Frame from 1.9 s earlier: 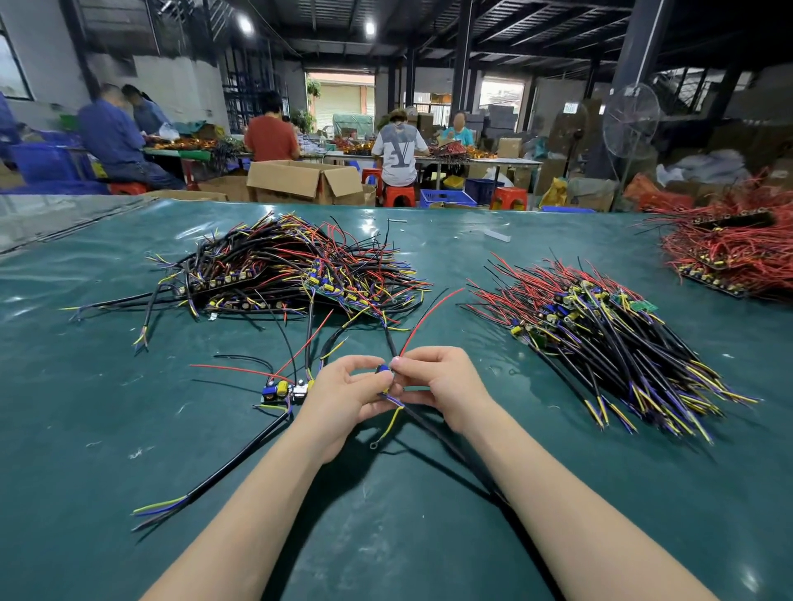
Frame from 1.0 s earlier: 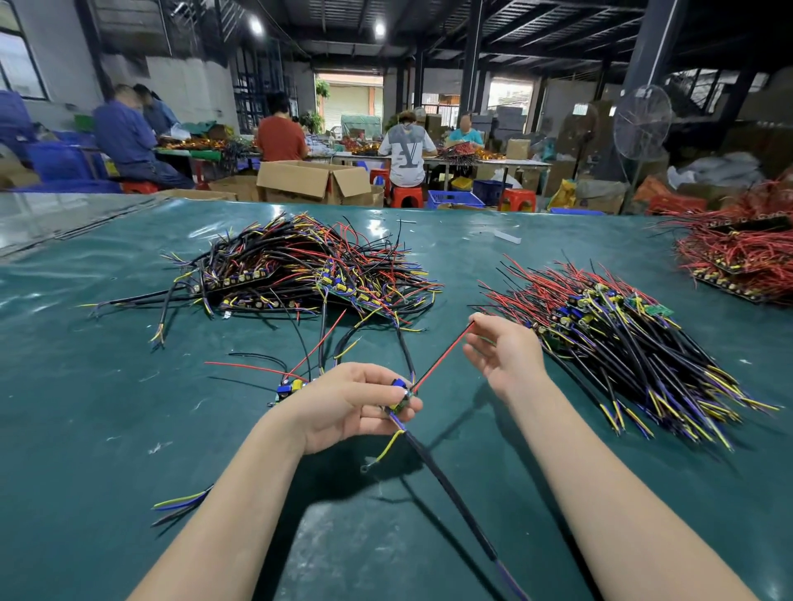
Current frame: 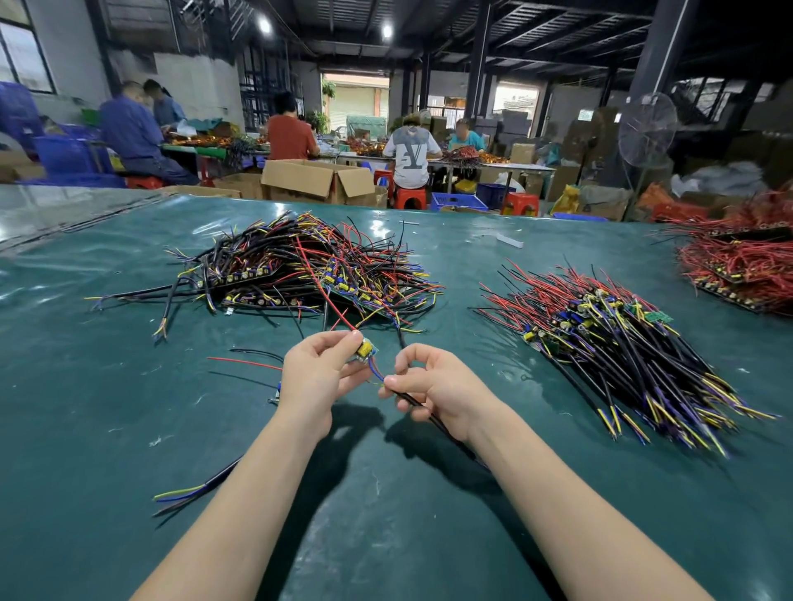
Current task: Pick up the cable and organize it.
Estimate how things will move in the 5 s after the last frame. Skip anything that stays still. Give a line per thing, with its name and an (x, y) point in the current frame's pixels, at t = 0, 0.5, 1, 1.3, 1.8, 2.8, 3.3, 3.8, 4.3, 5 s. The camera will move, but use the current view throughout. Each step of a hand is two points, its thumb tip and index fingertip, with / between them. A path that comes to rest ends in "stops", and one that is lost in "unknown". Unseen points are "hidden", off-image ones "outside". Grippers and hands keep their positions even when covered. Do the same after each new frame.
cable with small circuit board and red wire: (365, 351) (369, 336) (390, 334) (374, 343) (359, 338) (365, 358) (354, 353) (339, 344) (320, 330) (314, 342)
left hand: (358, 332)/(359, 335) (374, 355)/(374, 342) (388, 360)/(389, 352) (382, 356)/(365, 333) (375, 351)/(361, 340) (392, 366)/(387, 354) (376, 360)/(350, 338) (359, 350)/(330, 323) (339, 331)/(301, 311) (321, 336)/(309, 331)
right hand: (382, 383)/(400, 372) (383, 381)/(382, 365) (393, 374)/(393, 363) (385, 384)/(385, 374) (385, 360)/(385, 369) (392, 371)/(395, 376) (391, 372)/(397, 387) (390, 383)/(392, 397) (390, 386)/(383, 391) (370, 382)/(389, 399)

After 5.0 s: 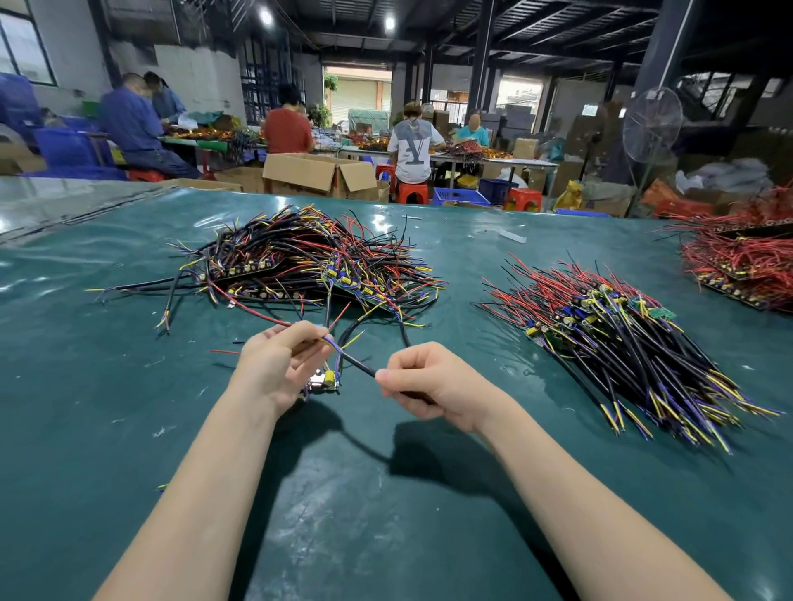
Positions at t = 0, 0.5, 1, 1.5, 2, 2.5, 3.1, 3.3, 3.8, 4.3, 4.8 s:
cable with small circuit board and red wire: (316, 335) (286, 333) (277, 342) (270, 343) (262, 341) (277, 346) (312, 333) (274, 329) (270, 333) (359, 360) (401, 383)
left hand: (323, 328)/(311, 324) (298, 333)/(251, 313) (289, 336)/(255, 326) (284, 338)/(252, 328) (275, 334)/(230, 333) (298, 340)/(284, 330) (331, 336)/(294, 304) (288, 325)/(247, 308) (279, 325)/(238, 318) (363, 370)/(368, 354) (403, 407)/(400, 375)
right hand: (372, 374)/(391, 391) (381, 387)/(396, 407) (388, 380)/(399, 403) (400, 376)/(418, 401) (395, 372)/(425, 398) (422, 435)/(422, 452) (360, 377)/(358, 399) (379, 377)/(382, 400) (389, 376)/(409, 392) (410, 341)/(393, 366) (405, 353)/(408, 360)

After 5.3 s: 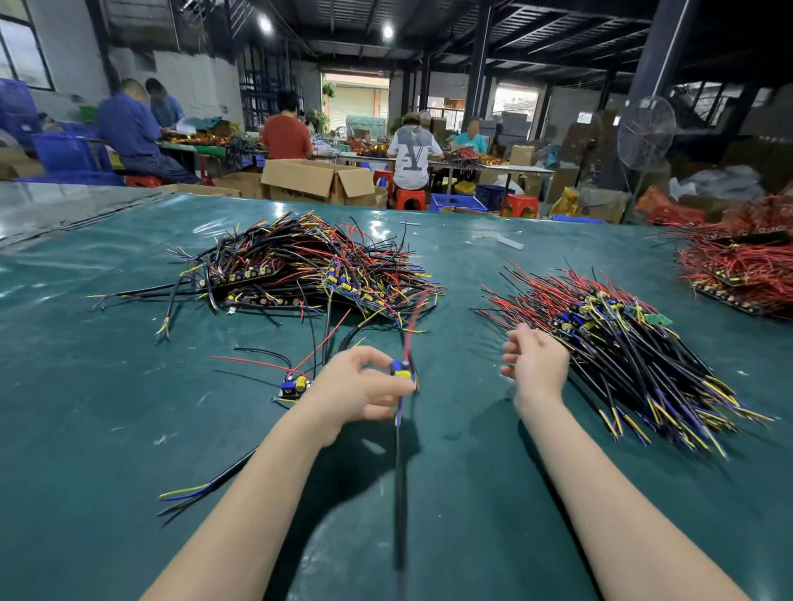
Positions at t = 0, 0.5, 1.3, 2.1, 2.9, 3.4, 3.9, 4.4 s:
cable with small circuit board and red wire: (401, 372) (445, 348) (599, 303) hidden hidden hidden hidden hidden
cable with small circuit board and red wire: (326, 386) (326, 386) (326, 386) (379, 396) (392, 377) (399, 361) (400, 355) (421, 340)
cable with small circuit board and red wire: (292, 387) (292, 387) (303, 377) (360, 392) (374, 379) (375, 365) (373, 354) (343, 360)
left hand: (412, 392)/(398, 373) (437, 371)/(411, 334) (318, 348)/(320, 340) (382, 403)/(385, 380) (394, 387)/(396, 370) (404, 371)/(400, 349) (382, 361)/(389, 363) (353, 348)/(362, 348)
right hand: (516, 330)/(507, 338) (439, 342)/(439, 342) (575, 276)/(570, 258) (380, 388)/(385, 377) (393, 374)/(395, 355) (401, 358)/(415, 335) (404, 352)/(431, 335) (421, 338)/(434, 324)

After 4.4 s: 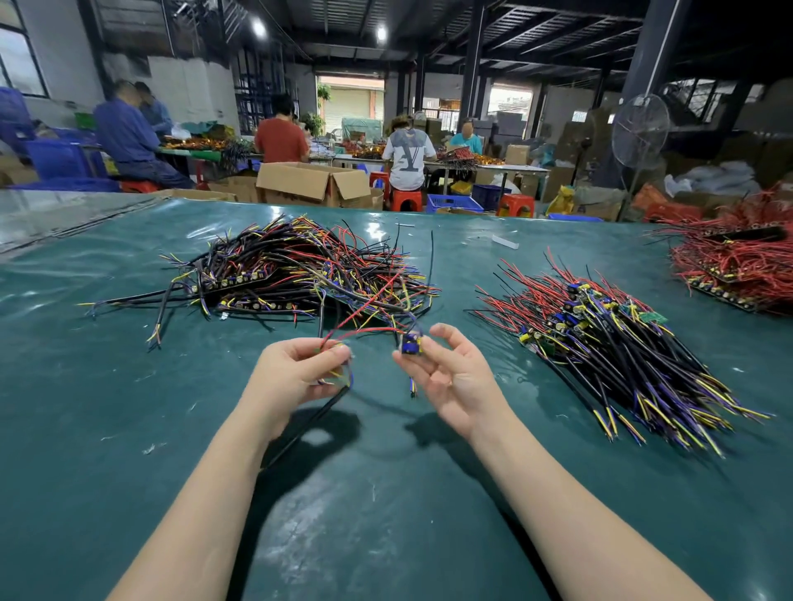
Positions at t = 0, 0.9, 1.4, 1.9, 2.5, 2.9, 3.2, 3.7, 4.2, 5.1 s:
cable with small circuit board and red wire: (411, 343) (356, 355) (370, 368) (390, 371) (389, 394) (387, 415) (388, 415) (366, 393) (388, 422) (385, 434)
cable with small circuit board and red wire: (332, 366) (281, 368) stops
left hand: (343, 352)/(353, 352) (351, 334)/(357, 337) (370, 348)/(370, 354) (392, 368)/(394, 360) (399, 401)/(398, 382) (408, 400)/(412, 403) (407, 400)/(409, 404) (383, 369)/(390, 373) (415, 405)/(419, 408) (415, 422)/(413, 421)
right hand: (411, 341)/(425, 327) (365, 352)/(361, 346) (373, 378)/(370, 360) (395, 353)/(401, 356) (412, 356)/(412, 362) (439, 327)/(441, 337) (448, 319)/(439, 329) (375, 363)/(377, 367) (429, 333)/(442, 338) (455, 325)/(457, 329)

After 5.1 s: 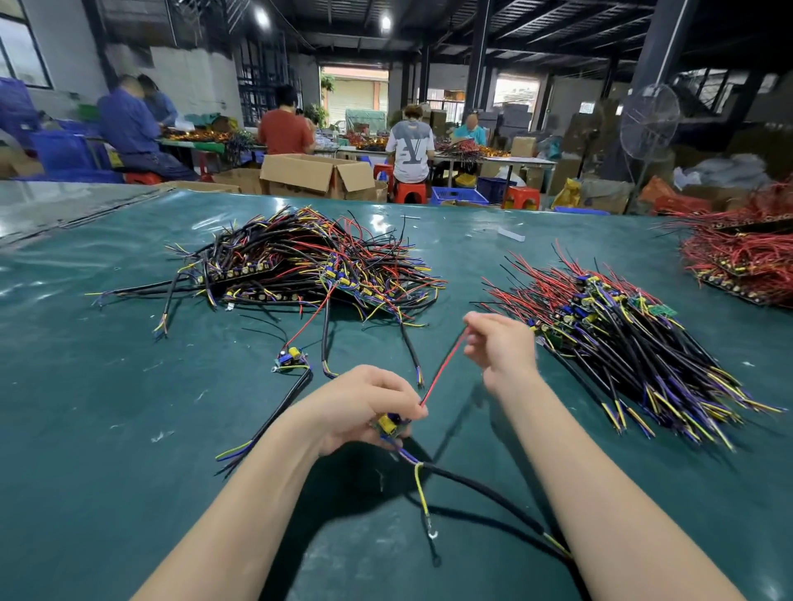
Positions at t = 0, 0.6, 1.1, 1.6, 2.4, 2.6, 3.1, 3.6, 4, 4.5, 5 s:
cable with small circuit board and red wire: (392, 425) (315, 350) (327, 339) (336, 324) (358, 321) (360, 335) (366, 314) (350, 310) (352, 311) (370, 323) (366, 334)
left hand: (422, 413)/(420, 412) (308, 336)/(317, 334) (355, 333)/(337, 327) (357, 316)/(346, 315) (377, 332)/(377, 304) (387, 343)/(385, 339) (381, 333)/(378, 319) (367, 323)/(362, 310) (371, 323)/(362, 313) (376, 338)/(370, 314) (368, 327)/(368, 330)
right hand: (462, 317)/(464, 321) (369, 369)/(351, 361) (375, 363)/(363, 361) (379, 338)/(391, 349) (386, 354)/(385, 368) (392, 345)/(394, 358) (391, 350)/(392, 364) (383, 345)/(384, 352) (389, 333)/(388, 333) (393, 350)/(397, 349) (404, 333)/(407, 340)

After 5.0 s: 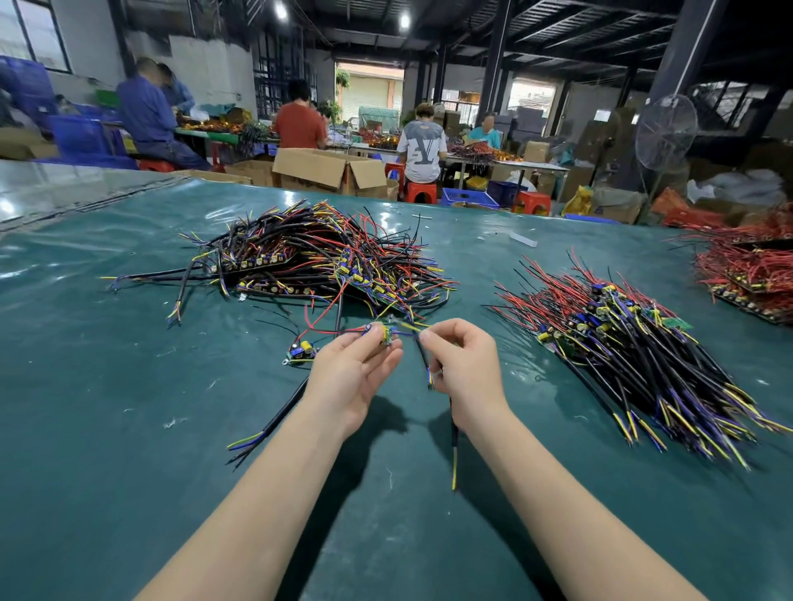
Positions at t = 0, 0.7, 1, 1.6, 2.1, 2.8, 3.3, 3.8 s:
cable with small circuit board and red wire: (382, 332) (358, 337) (339, 328) (285, 315) (250, 309) (412, 382) (414, 363) (426, 399)
left hand: (384, 325)/(384, 328) (382, 344)/(367, 324) (359, 332)/(339, 312) (310, 309)/(280, 300) (274, 304)/(239, 303) (420, 407)/(419, 382) (410, 379)/(414, 353) (415, 430)/(431, 397)
right hand: (419, 333)/(423, 340) (380, 373)/(391, 391) (378, 391)/(387, 403) (378, 379)/(388, 400) (366, 445)/(378, 451) (410, 358)/(418, 361) (425, 350)/(427, 351) (515, 332)/(505, 330)

